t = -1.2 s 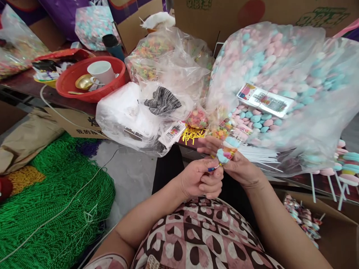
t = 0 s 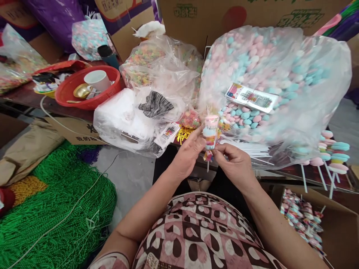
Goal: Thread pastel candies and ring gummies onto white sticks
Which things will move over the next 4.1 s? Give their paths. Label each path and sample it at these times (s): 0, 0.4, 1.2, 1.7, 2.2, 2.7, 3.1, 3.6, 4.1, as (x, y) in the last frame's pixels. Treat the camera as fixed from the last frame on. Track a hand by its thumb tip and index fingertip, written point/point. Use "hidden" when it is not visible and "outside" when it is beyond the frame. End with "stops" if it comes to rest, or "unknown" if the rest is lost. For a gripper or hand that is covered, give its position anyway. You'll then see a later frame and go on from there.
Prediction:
wrapped pastel candy skewer: (210, 133) (215, 139) (246, 190) hidden hidden hidden hidden hidden hidden
clear printed candy wrapper: (168, 134) (168, 134) (168, 134) (168, 134) (171, 132) (192, 136) (215, 148) (223, 151) (245, 159)
gold twist tie: (208, 154) (216, 157) hidden hidden hidden hidden hidden hidden hidden
left hand: (208, 139)/(213, 135) (200, 133)/(219, 157) (246, 184)/(255, 182) (197, 141)/(201, 139) (170, 125)/(167, 128) (185, 139)/(186, 140) (209, 151)/(204, 155) (215, 150)/(213, 153) (234, 150)/(230, 156)
right hand: (216, 149)/(212, 153) (227, 154)/(221, 158) (249, 174)/(245, 177) unknown

